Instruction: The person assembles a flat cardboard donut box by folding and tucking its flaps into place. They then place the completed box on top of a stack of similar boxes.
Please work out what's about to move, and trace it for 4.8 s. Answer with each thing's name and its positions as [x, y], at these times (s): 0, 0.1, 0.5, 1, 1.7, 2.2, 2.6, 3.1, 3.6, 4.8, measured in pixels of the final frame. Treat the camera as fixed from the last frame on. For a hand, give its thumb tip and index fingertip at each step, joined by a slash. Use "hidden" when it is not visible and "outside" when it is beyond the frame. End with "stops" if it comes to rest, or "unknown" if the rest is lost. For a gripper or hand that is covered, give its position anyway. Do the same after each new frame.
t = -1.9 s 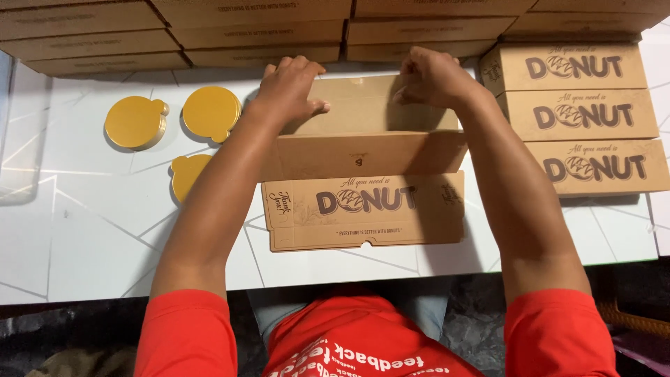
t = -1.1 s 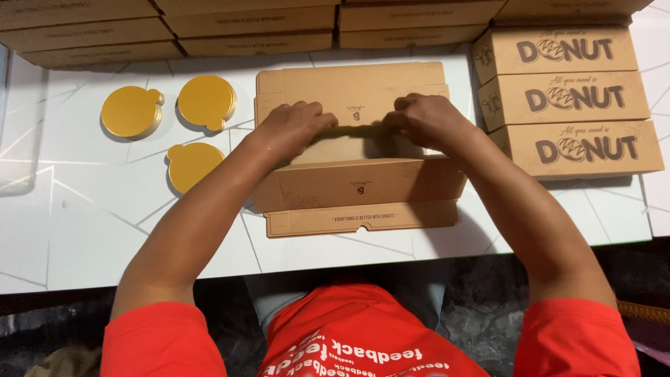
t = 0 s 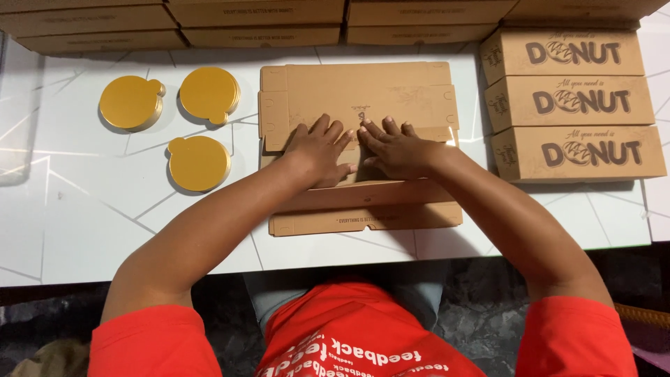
flat brown cardboard donut box: [361, 170] [361, 169] [362, 169] [364, 166] [369, 158] [368, 137] [367, 138] [363, 141] stops
left hand: [356, 166]/[350, 134] [348, 161]/[340, 137] [294, 157]/[289, 142] [284, 157]/[288, 143] [309, 118]/[299, 124] [315, 107]/[306, 96] [306, 115]/[322, 103] [309, 157]/[331, 127] [326, 166]/[331, 132] [368, 143]/[361, 111]
right hand: [363, 162]/[362, 132] [367, 165]/[365, 133] [423, 163]/[422, 134] [418, 152]/[395, 134] [430, 121]/[425, 98] [435, 111]/[437, 102] [433, 107]/[417, 96] [434, 147]/[391, 119] [391, 162]/[384, 134] [392, 152]/[393, 116]

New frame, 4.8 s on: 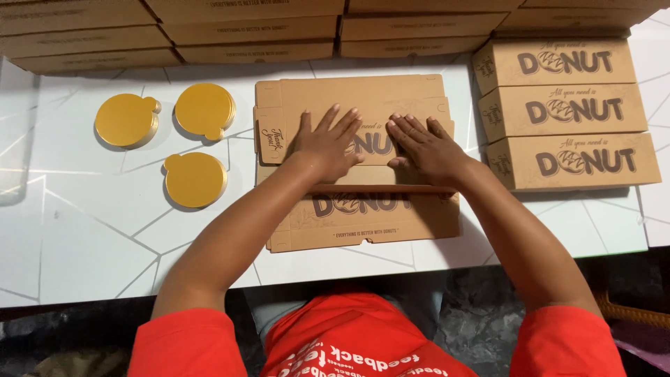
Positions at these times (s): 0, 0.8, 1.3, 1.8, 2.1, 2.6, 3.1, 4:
left hand: [363, 154]/[356, 122] [324, 159]/[315, 120] [315, 149]/[310, 128] [318, 123]/[316, 119] [330, 130]/[321, 130] [327, 124]/[349, 93] [317, 112]/[321, 75] [318, 211]/[308, 173]
right hand: [388, 162]/[389, 125] [372, 165]/[373, 125] [414, 163]/[415, 121] [388, 205]/[380, 173] [390, 196]/[389, 184] [390, 216]/[374, 194] [385, 229]/[368, 203] [398, 215]/[391, 195]

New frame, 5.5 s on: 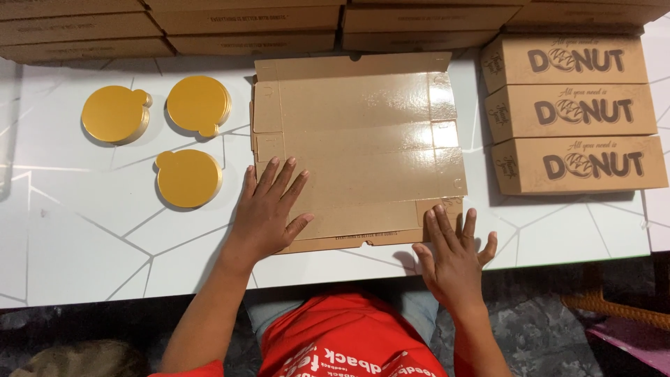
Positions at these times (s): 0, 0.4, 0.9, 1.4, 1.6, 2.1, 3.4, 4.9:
right hand: [415, 247]/[429, 214] [420, 241]/[426, 214] [432, 202]/[471, 185] [445, 194]/[454, 168] [448, 197]/[455, 165] [406, 201]/[424, 164] [407, 175]/[421, 145] [416, 158]/[425, 135]

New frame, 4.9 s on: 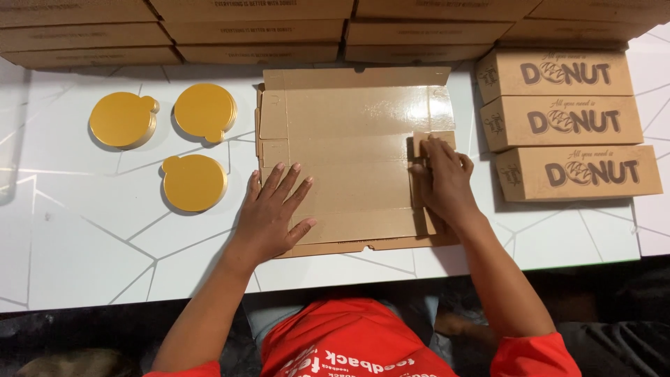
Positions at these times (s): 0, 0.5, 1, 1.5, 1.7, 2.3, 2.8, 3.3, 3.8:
right hand: [414, 166]/[423, 144] [419, 169]/[422, 146] [404, 166]/[418, 137] [407, 155]/[416, 131] [417, 133]/[427, 122] [419, 104]/[433, 86] [433, 101]/[435, 79] [416, 99]/[419, 109] [420, 117]/[417, 102]

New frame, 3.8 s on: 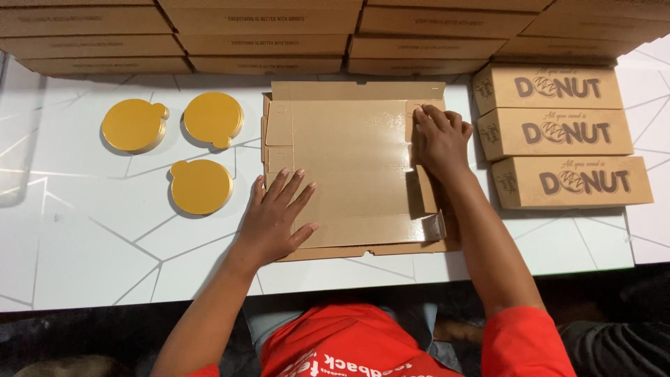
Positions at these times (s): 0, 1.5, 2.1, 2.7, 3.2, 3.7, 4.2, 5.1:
left hand: [317, 224]/[314, 187] [316, 224]/[314, 187] [315, 223]/[314, 186] [317, 223]/[314, 187] [318, 225]/[316, 189] [317, 226]/[316, 188] [317, 224]/[315, 189] [285, 91]/[277, 97]
right hand: [420, 126]/[417, 112] [422, 98]/[452, 78] [419, 101]/[416, 94] [415, 113]/[410, 102] [408, 173]/[420, 145] [401, 201]/[405, 172] [402, 118]/[426, 89] [386, 130]/[409, 98]

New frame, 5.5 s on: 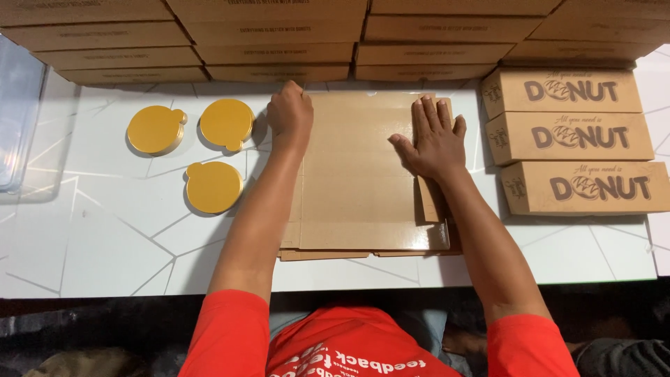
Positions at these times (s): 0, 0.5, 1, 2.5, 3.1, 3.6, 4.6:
left hand: [302, 97]/[301, 102] [331, 110]/[314, 98] [319, 121]/[315, 102] [348, 124]/[323, 95] [320, 124]/[313, 99] [321, 129]/[313, 104] [309, 179]/[304, 152]

